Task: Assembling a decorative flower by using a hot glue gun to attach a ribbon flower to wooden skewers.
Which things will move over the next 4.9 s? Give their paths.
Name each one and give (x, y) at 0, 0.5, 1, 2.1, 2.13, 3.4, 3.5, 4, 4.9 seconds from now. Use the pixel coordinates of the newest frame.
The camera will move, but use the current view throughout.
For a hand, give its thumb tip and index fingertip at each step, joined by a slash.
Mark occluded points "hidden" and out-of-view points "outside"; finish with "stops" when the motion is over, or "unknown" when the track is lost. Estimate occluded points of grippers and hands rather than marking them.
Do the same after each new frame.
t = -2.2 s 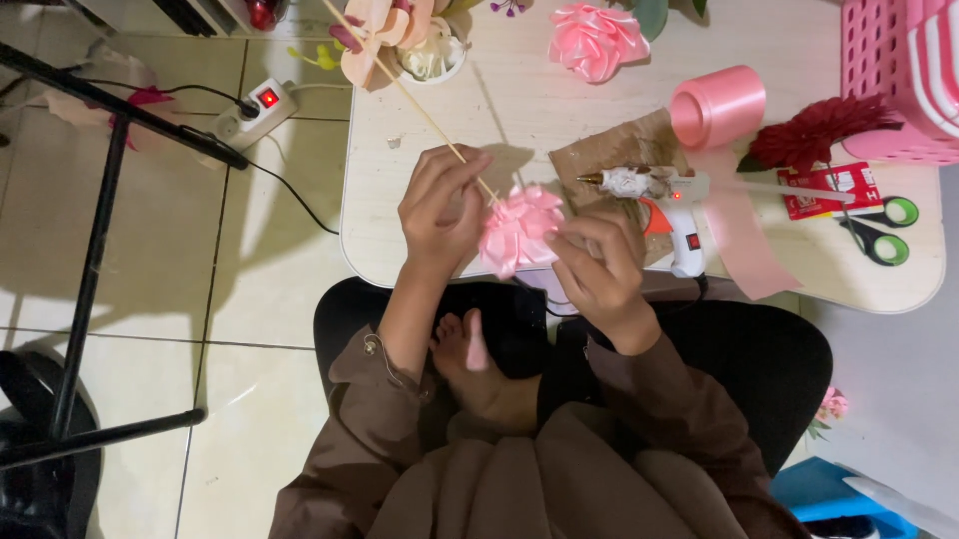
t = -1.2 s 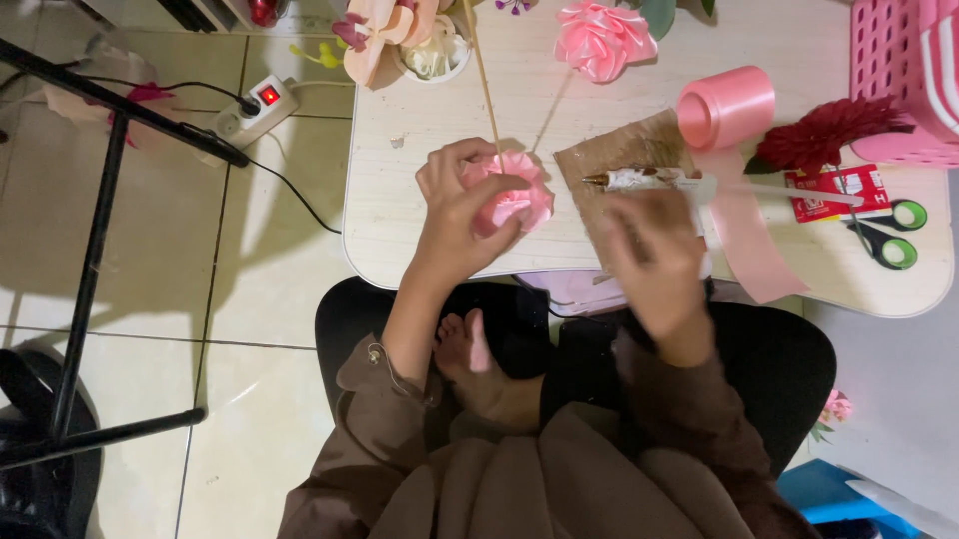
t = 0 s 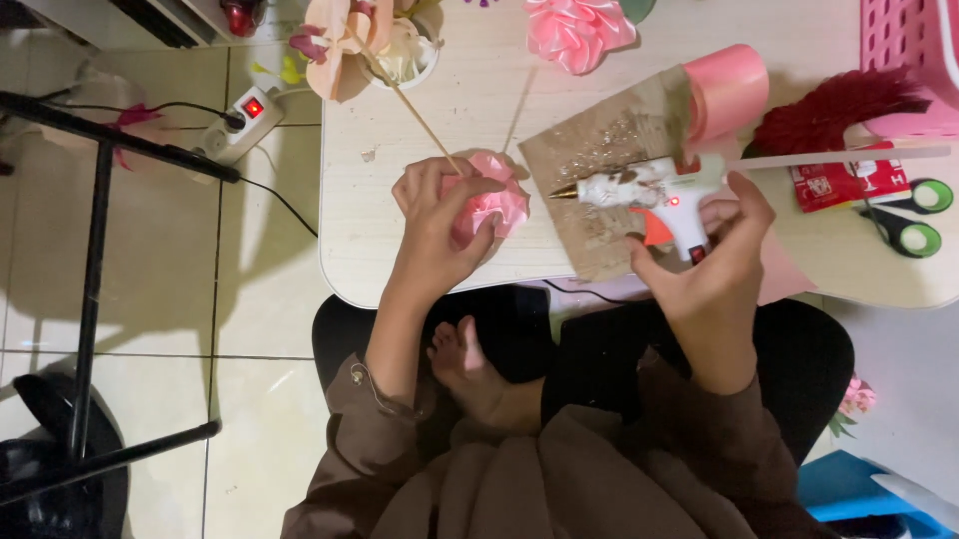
white hot glue gun: (662, 198) (637, 196) (605, 196) (660, 180) (660, 180) (662, 182) (662, 182) (663, 181) (587, 205)
left hand: (498, 218)/(500, 192) (501, 216)/(502, 169) (499, 217)/(504, 170) (493, 208)/(502, 164) (492, 208)/(501, 163) (489, 201)/(493, 155) (487, 200)/(493, 157) (488, 208)/(496, 163) (494, 206)/(492, 166)
right hand: (636, 240)/(739, 175) (609, 239)/(691, 183) (602, 234)/(652, 190) (643, 222)/(708, 179) (643, 223)/(707, 179) (643, 227)/(713, 180) (644, 227)/(714, 180) (644, 228)/(714, 180) (582, 243)/(649, 201)

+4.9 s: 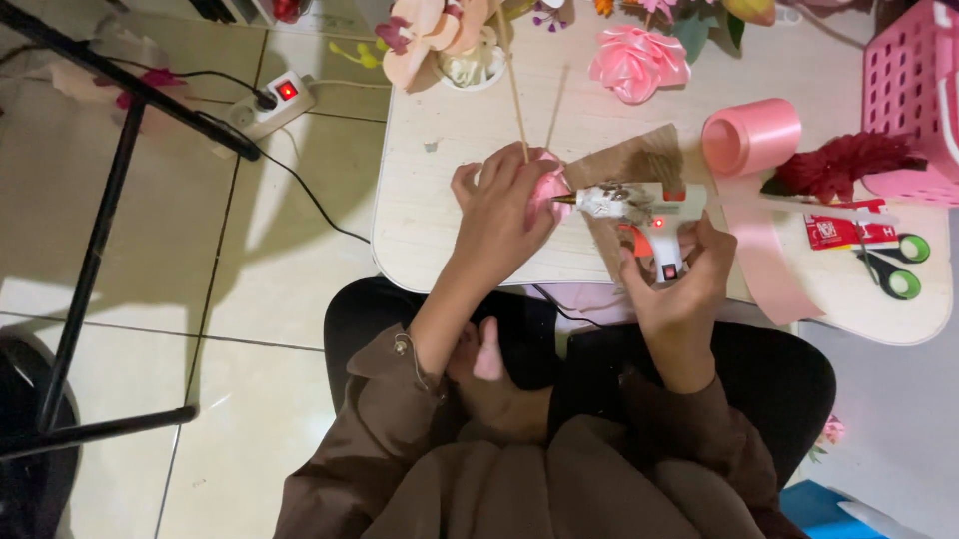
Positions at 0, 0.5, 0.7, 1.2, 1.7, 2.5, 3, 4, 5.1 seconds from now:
white hot glue gun: (649, 214) (649, 219) (651, 218) (653, 218) (648, 221) (701, 205) (710, 207) stops
left hand: (552, 208)/(557, 171) (551, 214)/(559, 169) (552, 219)/(559, 170) (551, 217)/(563, 180) (552, 216)/(562, 182) (551, 214)/(560, 182) (542, 208)/(557, 187) (531, 200)/(555, 187) (527, 205)/(558, 182)
right hand: (629, 251)/(704, 217) (632, 253)/(707, 230) (633, 253)/(707, 229) (638, 252)/(709, 231) (638, 254)/(700, 237) (674, 241)/(747, 212) (618, 236)/(649, 210) (808, 253)/(811, 222) (808, 242)/(870, 206)

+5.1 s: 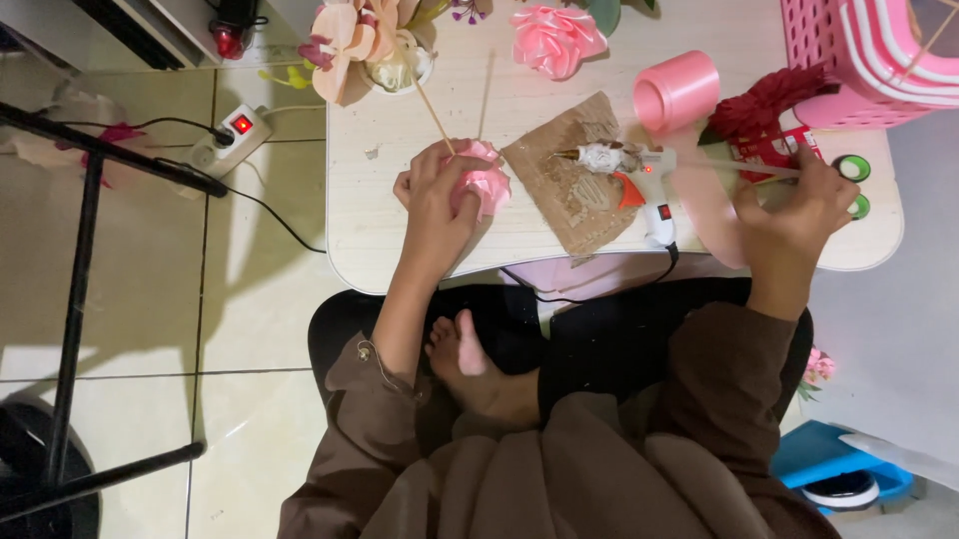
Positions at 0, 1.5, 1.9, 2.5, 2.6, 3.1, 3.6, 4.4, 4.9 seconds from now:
bare wooden skewer: hidden hidden hidden hidden (950, 173) (623, 156) (614, 156) (606, 178) (600, 181)
right hand: (749, 189)/(801, 143) (947, 94)/(947, 81) unknown

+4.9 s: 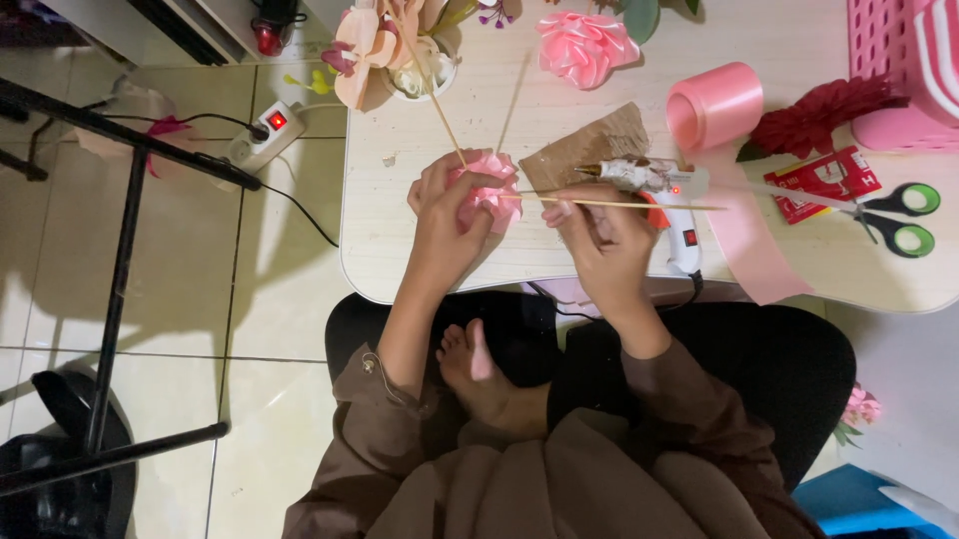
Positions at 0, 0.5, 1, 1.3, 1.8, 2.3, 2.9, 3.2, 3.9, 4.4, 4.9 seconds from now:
bare wooden skewer: (613, 204) (609, 219) (606, 225) (604, 226) (604, 225) (611, 222) (621, 212) (632, 217) (619, 230) (615, 231) (628, 222)

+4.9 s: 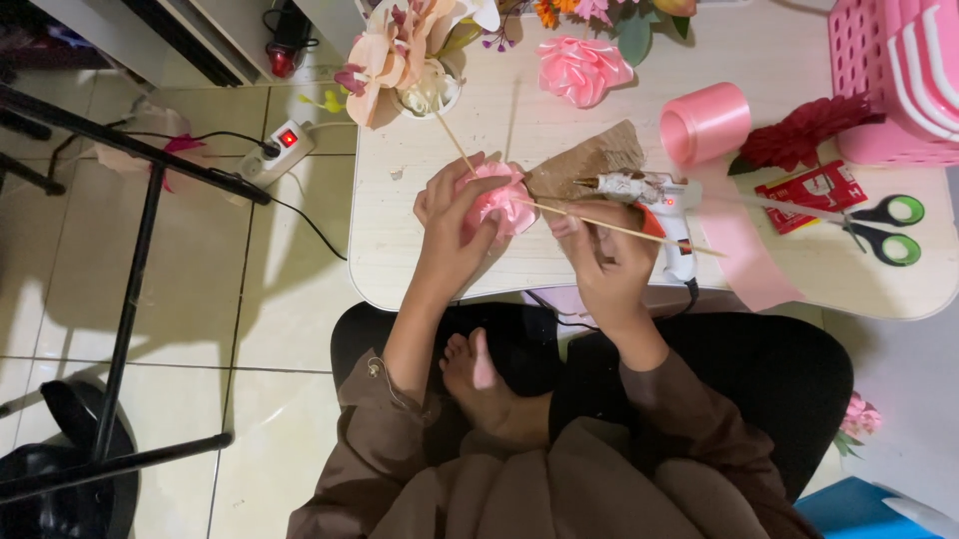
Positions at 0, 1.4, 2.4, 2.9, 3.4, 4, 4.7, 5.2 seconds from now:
pink ribbon flower on a skewer stem: (499, 202) (494, 217) (494, 218) (497, 218) (495, 211) (490, 221) (479, 239) (485, 247)
bare wooden skewer: (623, 229) (638, 233) (626, 243) (613, 251) (610, 276) (600, 261) (597, 283) (699, 333)
left hand: (494, 219)/(508, 186) (426, 205)/(442, 215) (438, 201)/(451, 206) (451, 196)/(456, 210) (456, 194)/(456, 208) (445, 195)/(446, 201) (465, 192)/(477, 182) (444, 287)/(474, 289)
right hand: (571, 212)/(562, 211) (596, 222)/(590, 225) (584, 222)/(574, 222) (574, 227)/(563, 229) (550, 238)/(545, 242) (557, 237)/(552, 236) (552, 259)/(544, 258) (643, 299)/(635, 292)

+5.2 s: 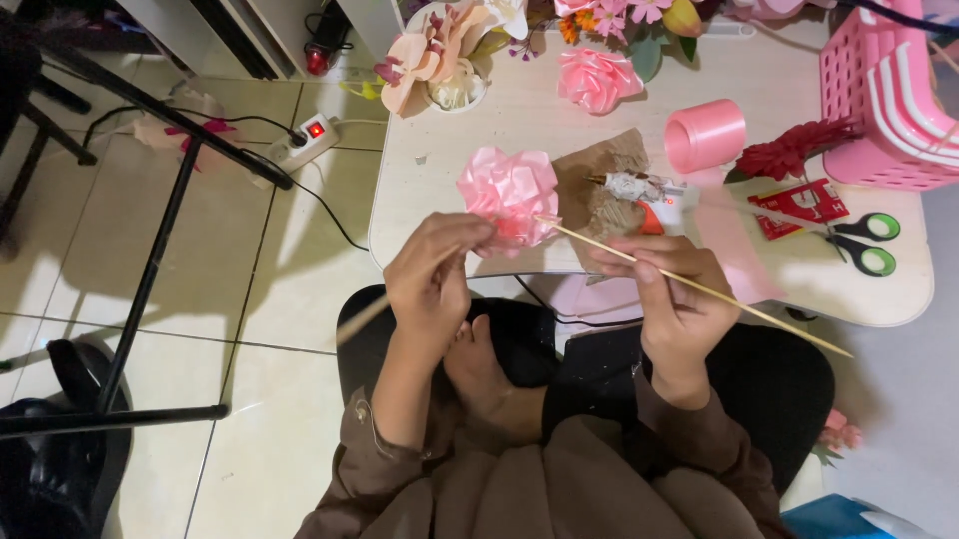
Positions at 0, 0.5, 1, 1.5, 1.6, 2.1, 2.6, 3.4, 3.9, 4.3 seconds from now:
pink ribbon flower on a skewer stem: (508, 199) (521, 219) (521, 225) (501, 215) (491, 207) (445, 201) (440, 208) (465, 225) (483, 227) (486, 231)
white hot glue gun: (659, 199) (659, 199) (659, 199) (659, 199) (659, 199) (659, 199) (659, 199) (655, 198) (678, 187) (696, 188)
bare wooden skewer: (689, 284) (691, 304) (679, 335) (759, 302) (683, 275) (520, 167) (509, 157) stops
left hand: (469, 232)/(495, 237) (532, 324)/(557, 302) (554, 303)/(567, 309) (507, 307)/(506, 279) (476, 301)/(487, 274) (425, 265)/(440, 269) (437, 264)/(445, 275) (464, 288)/(492, 296) (477, 287)/(503, 302) (476, 277)/(509, 290)
right hand: (642, 260)/(636, 256) (643, 274)/(639, 273) (612, 300)/(608, 299) (682, 265)/(662, 272) (650, 262)/(648, 260) (508, 230)/(495, 201) (658, 241)/(666, 209) (636, 228)/(687, 215) (657, 228)/(695, 214) (660, 236)/(717, 208)

